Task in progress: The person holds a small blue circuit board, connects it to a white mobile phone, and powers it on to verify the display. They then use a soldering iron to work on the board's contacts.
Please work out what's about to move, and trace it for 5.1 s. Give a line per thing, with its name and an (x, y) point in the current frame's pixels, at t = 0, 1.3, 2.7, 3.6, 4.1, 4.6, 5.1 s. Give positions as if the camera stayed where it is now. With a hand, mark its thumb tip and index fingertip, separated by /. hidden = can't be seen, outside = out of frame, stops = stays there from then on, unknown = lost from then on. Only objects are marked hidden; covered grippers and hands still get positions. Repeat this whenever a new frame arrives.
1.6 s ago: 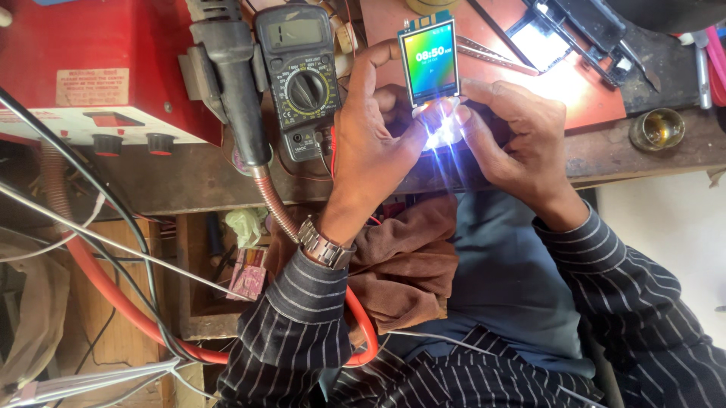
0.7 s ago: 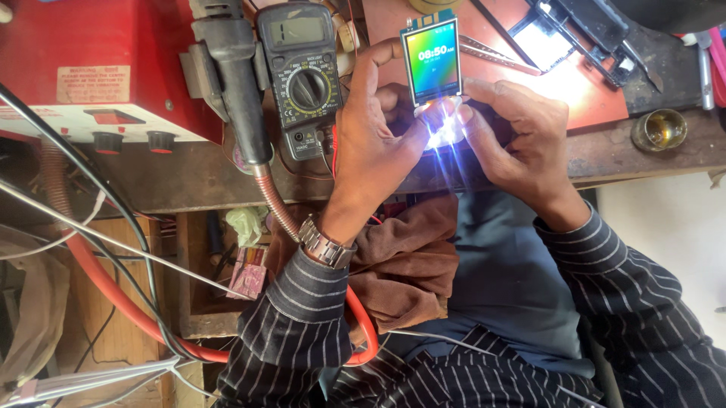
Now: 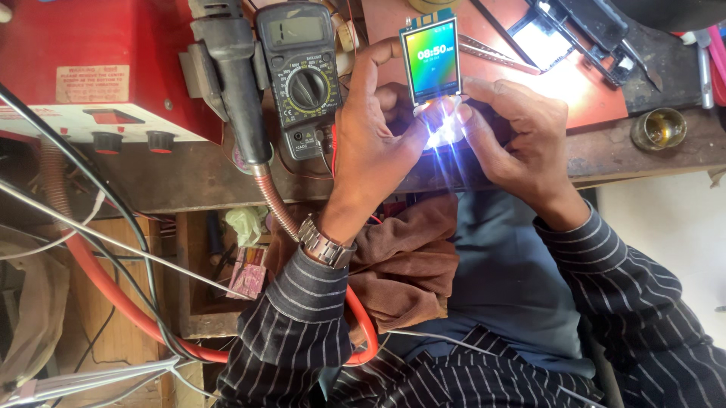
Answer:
right hand: (461, 109)/(465, 87) (461, 108)/(467, 89) (479, 111)/(468, 86) (459, 105)/(467, 87) (472, 98)/(469, 90) (457, 123)/(467, 84) (454, 117)/(465, 83)

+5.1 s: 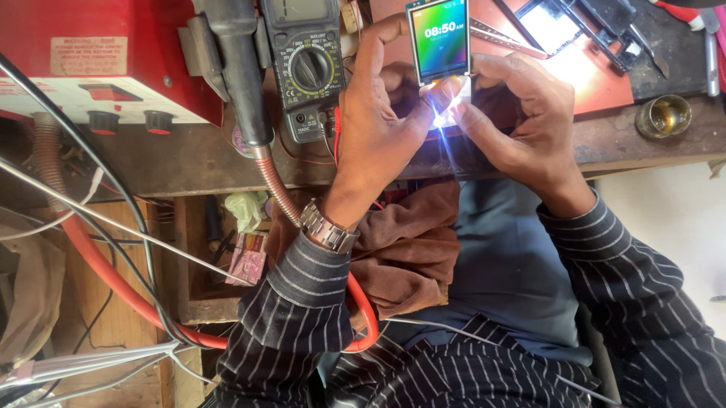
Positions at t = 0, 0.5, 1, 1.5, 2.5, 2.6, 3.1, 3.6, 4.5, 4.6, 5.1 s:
blue phone circuit board with display: (442, 67) (444, 66) (444, 68) (442, 67) (445, 67) (444, 67) (447, 67) (464, 59) (462, 60) (459, 58) (427, 58)
left hand: (455, 84)/(415, 28) (458, 84)/(418, 26) (456, 86)/(417, 27) (456, 85)/(417, 24) (457, 85)/(418, 27) (457, 86)/(418, 27) (459, 88)/(420, 29) (442, 101)/(435, 25) (457, 98)/(434, 26) (463, 100)/(433, 24) (460, 82)/(414, 2)
right hand: (458, 104)/(470, 70) (457, 103)/(469, 71) (457, 105)/(470, 71) (456, 104)/(470, 70) (457, 106)/(469, 71) (456, 106)/(470, 71) (458, 98)/(466, 76) (474, 93)/(480, 70) (473, 90)/(477, 66) (475, 92)/(479, 67) (461, 112)/(468, 77)

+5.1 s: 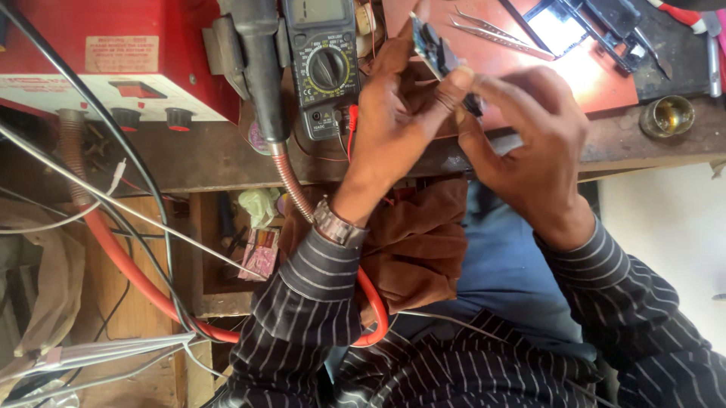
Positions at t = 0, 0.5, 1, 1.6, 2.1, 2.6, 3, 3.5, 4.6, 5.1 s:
blue phone circuit board with display: (437, 59) (444, 62) (439, 71) (445, 86) (451, 86) (450, 79) (446, 83) (438, 84) (448, 85) (448, 85)
flat black phone battery: (462, 85) (467, 78) (539, 73) (553, 87) (569, 82) stops
left hand: (468, 83)/(424, 5) (461, 95)/(425, 5) (437, 68)/(411, 4) (457, 108)/(411, 18) (453, 103)/(427, 28) (471, 107)/(452, 47) (403, 172)/(389, 133) (317, 228)/(299, 206) (312, 264)/(290, 248) (323, 259)/(302, 244)
right hand: (470, 112)/(477, 77) (465, 119)/(492, 79) (533, 109)/(582, 72) (557, 117)/(581, 77) (457, 158)/(472, 92) (473, 136)/(465, 94) (469, 142)/(467, 97) (454, 142)/(458, 98) unknown

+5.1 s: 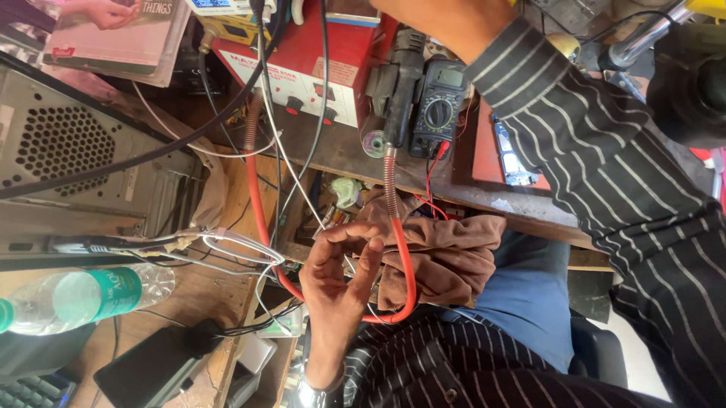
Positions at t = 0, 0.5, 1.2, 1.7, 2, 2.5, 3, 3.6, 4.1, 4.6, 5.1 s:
blue and yellow soldering iron: hidden (450, 18) (625, 239) (615, 198) (610, 190) (636, 211) (578, 110) (573, 99) (578, 102) (581, 106) (591, 104)
left hand: (377, 248)/(365, 231) (409, 340)/(410, 302) (386, 328)/(391, 287) (367, 312)/(394, 294) (460, 329)/(496, 314) (491, 324)/(503, 305) (477, 306)/(486, 285) (474, 302)/(480, 282) (480, 307)/(486, 284) (482, 303)/(490, 283) (480, 301)/(485, 282)

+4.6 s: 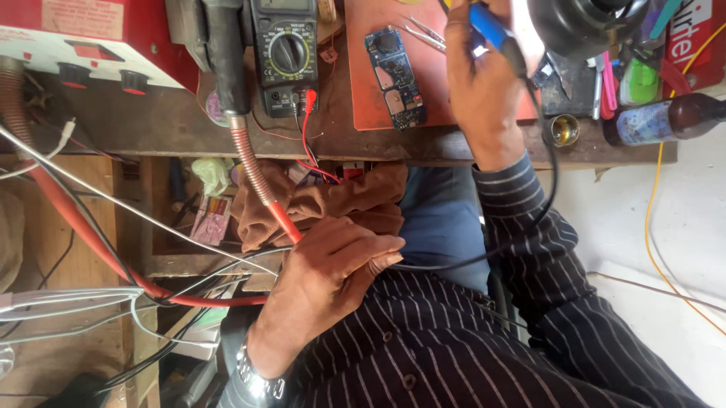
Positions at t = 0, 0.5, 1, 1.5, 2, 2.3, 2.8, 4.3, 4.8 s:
blue and yellow soldering iron: (467, 8) (476, 6) (478, 59) (512, 111) (518, 103) (533, 89) (516, 91) (520, 110) (520, 110)
left hand: (395, 261)/(398, 241) (392, 259)/(393, 241) (397, 258)/(398, 241) (402, 211)/(396, 174) (418, 129)/(373, 20) (419, 135)/(370, 30) (416, 140)/(376, 35) (411, 148)/(381, 47) (410, 147)/(382, 47)
right hand: (462, 13)/(469, 3) (469, 6)/outside (474, 70)/(481, 50) (516, 123)/(523, 95) (499, 106)/(513, 89) (524, 88)/(527, 82) (497, 86)/(516, 73) (503, 109)/(520, 100) (502, 110)/(520, 99)

